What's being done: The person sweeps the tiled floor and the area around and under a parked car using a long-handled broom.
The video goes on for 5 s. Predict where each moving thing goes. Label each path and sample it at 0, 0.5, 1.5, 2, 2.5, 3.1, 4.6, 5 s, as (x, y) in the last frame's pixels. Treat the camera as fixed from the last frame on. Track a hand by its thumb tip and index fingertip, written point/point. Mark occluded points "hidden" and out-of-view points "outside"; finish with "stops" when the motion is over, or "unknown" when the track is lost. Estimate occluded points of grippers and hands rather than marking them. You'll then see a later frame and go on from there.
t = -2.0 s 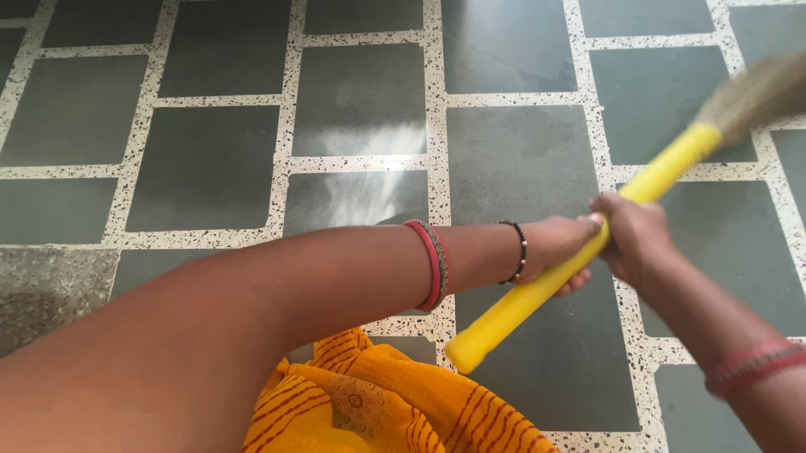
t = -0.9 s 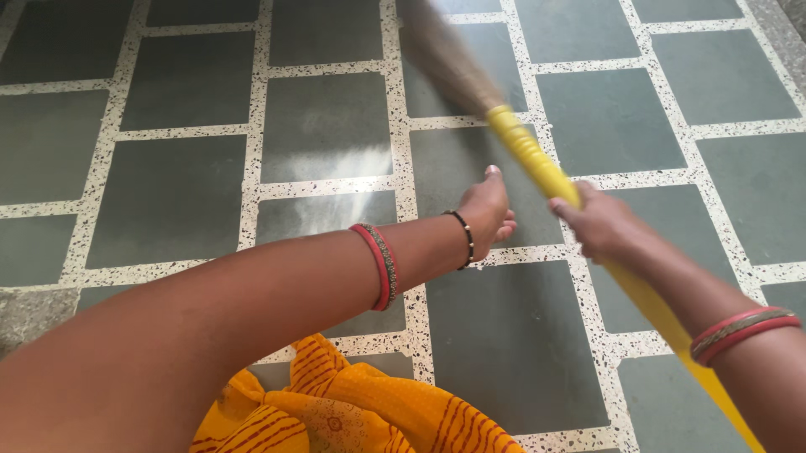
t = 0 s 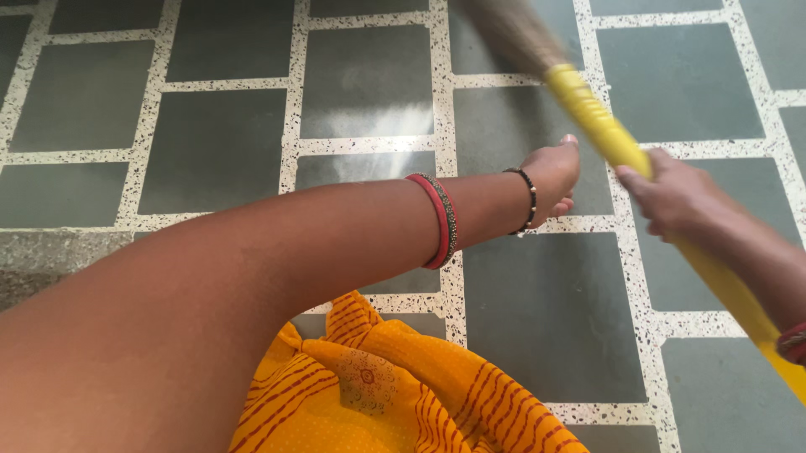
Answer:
grass broom with yellow handle: (594, 117) (610, 87) (544, 122) (632, 135) (529, 159) (684, 138) (510, 160) (641, 142)
left hand: (569, 137)/(568, 173) (553, 144)/(556, 180) (534, 145)/(535, 175) (539, 146)/(542, 181) (545, 154)/(545, 192) (538, 151)/(538, 184) (542, 170)/(537, 199) (536, 160)/(535, 193)
right hand: (619, 171)/(638, 173) (619, 153)/(640, 160) (578, 188)/(612, 169) (652, 197)/(667, 194) (589, 227)/(611, 205) (698, 210)/(721, 211) (575, 232)/(593, 216) (665, 209)/(676, 222)

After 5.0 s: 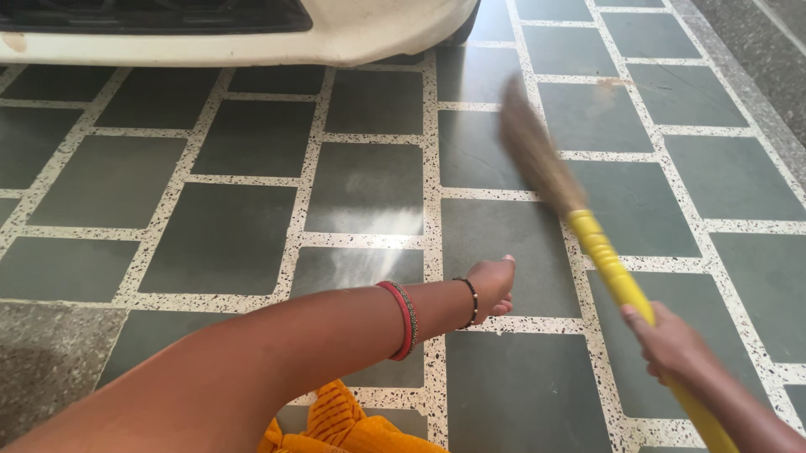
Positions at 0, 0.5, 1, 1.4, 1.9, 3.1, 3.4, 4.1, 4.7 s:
grass broom with yellow handle: (597, 245) (476, 227) (482, 226) (515, 208) (466, 224) (565, 231) (563, 220) (542, 226) (482, 221)
left hand: (508, 256)/(508, 285) (516, 249)/(514, 274) (511, 251)/(490, 262) (544, 231)/(531, 261) (496, 238)/(474, 260) (532, 243)/(541, 276) (515, 238)/(524, 273) (523, 249)/(535, 285) (507, 250)/(516, 282)
right hand: (623, 308)/(636, 320) (517, 301)/(527, 291) (501, 305)/(518, 292) (513, 312)/(541, 261) (484, 320)/(512, 273) (580, 290)/(594, 294) (569, 277)/(581, 288) (555, 275)/(570, 287) (511, 285)/(517, 277)

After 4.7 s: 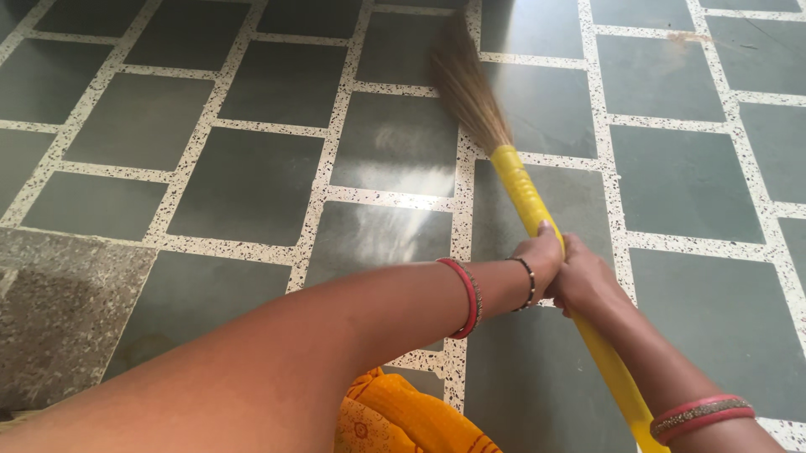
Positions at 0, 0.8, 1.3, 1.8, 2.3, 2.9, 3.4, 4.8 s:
grass broom with yellow handle: (521, 189) (667, 193) (529, 188) (678, 205) (525, 184) (685, 161) (689, 260) (608, 161)
left hand: (545, 221)/(550, 255) (556, 220)/(566, 263) (533, 238)/(551, 273) (554, 222)/(563, 260) (542, 237)/(574, 284) (632, 267)/(626, 305) (614, 308)/(580, 340) (586, 237)/(584, 280)
right hand: (546, 258)/(553, 250) (653, 226)/(648, 249) (544, 235)/(554, 237) (666, 237)/(665, 258) (544, 229)/(552, 230) (640, 204)/(636, 220) (623, 265)/(625, 273) (564, 218)/(570, 219)

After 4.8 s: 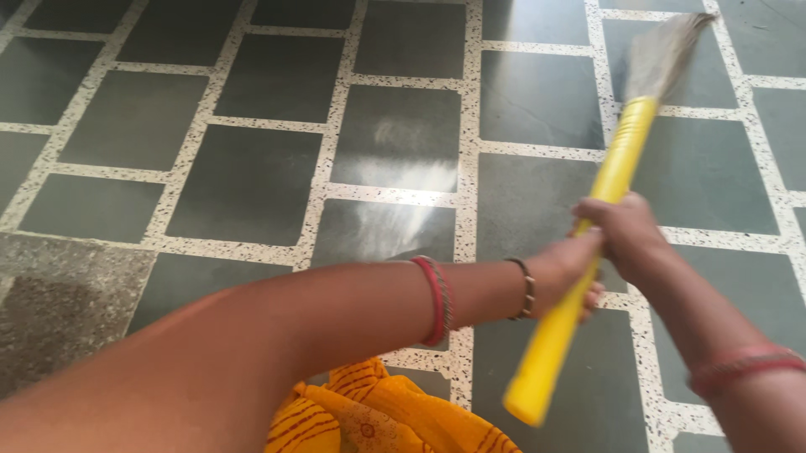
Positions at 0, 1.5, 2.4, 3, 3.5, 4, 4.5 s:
grass broom with yellow handle: (625, 148) (638, 141) (795, 118) (739, 54) (688, 62) (705, 81) (742, 53)
left hand: (600, 228)/(597, 272) (570, 195)/(572, 242) (728, 220)/(748, 275) (750, 65)/(772, 122) (671, 64)/(682, 120) unknown
right hand: (578, 209)/(584, 210) (575, 184)/(596, 185) (729, 198)/(746, 198) (705, 153)/(741, 140) (631, 135)/(644, 139) (649, 132)/(653, 141) (666, 96)/(670, 101)

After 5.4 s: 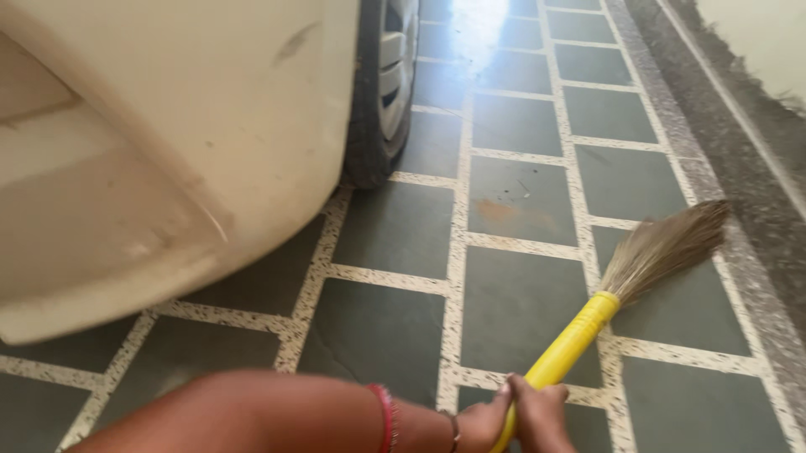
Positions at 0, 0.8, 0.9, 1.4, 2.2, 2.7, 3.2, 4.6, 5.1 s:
grass broom with yellow handle: (582, 330) (521, 317) (505, 317) (546, 228) (550, 303) (543, 352) (625, 275) (579, 369) (542, 259)
left hand: (507, 372)/(507, 421) (426, 357)/(408, 417) (411, 363)/(397, 423) (497, 267)/(503, 306) (536, 322)/(536, 356) (551, 377)/(544, 405) (539, 349)/(539, 379) (528, 382)/(534, 417) (518, 299)/(526, 338)
right hand: (513, 369)/(531, 380) (440, 357)/(461, 372) (425, 362)/(450, 374) (516, 281)/(522, 288) (606, 398)/(621, 363) (610, 369)/(636, 352) (648, 360)/(680, 343) (650, 411)/(675, 407) (561, 330)/(578, 314)

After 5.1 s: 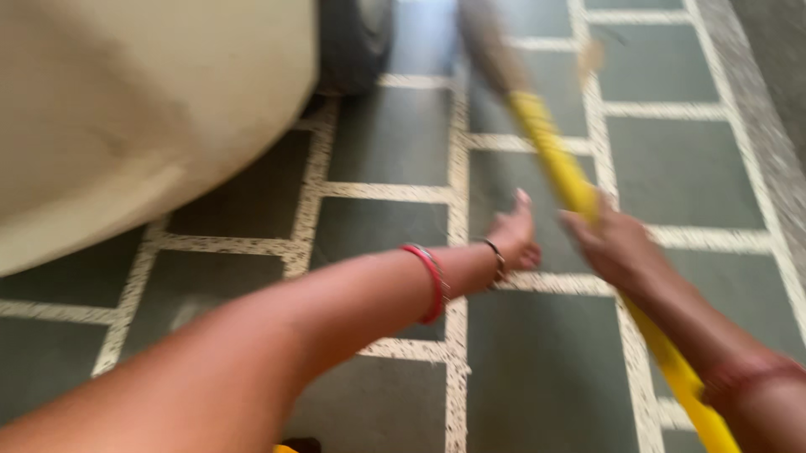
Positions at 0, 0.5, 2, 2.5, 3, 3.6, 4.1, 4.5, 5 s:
grass broom with yellow handle: (547, 142) (563, 116) (521, 125) (531, 135) (489, 172) (510, 145) (508, 161) (571, 109) (598, 151)
left hand: (520, 192)/(529, 232) (495, 185)/(503, 216) (485, 180)/(503, 209) (485, 180)/(505, 211) (502, 195)/(524, 225) (508, 193)/(531, 231) (512, 197)/(526, 224) (547, 190)/(570, 222) (538, 202)/(544, 252)
right hand: (570, 217)/(587, 198) (563, 165)/(584, 131) (527, 170)/(548, 143) (540, 177)/(561, 159) (518, 227)/(533, 197) (522, 199)/(538, 183) (528, 212)/(543, 197) (555, 168)/(559, 180) (560, 177)/(551, 200)

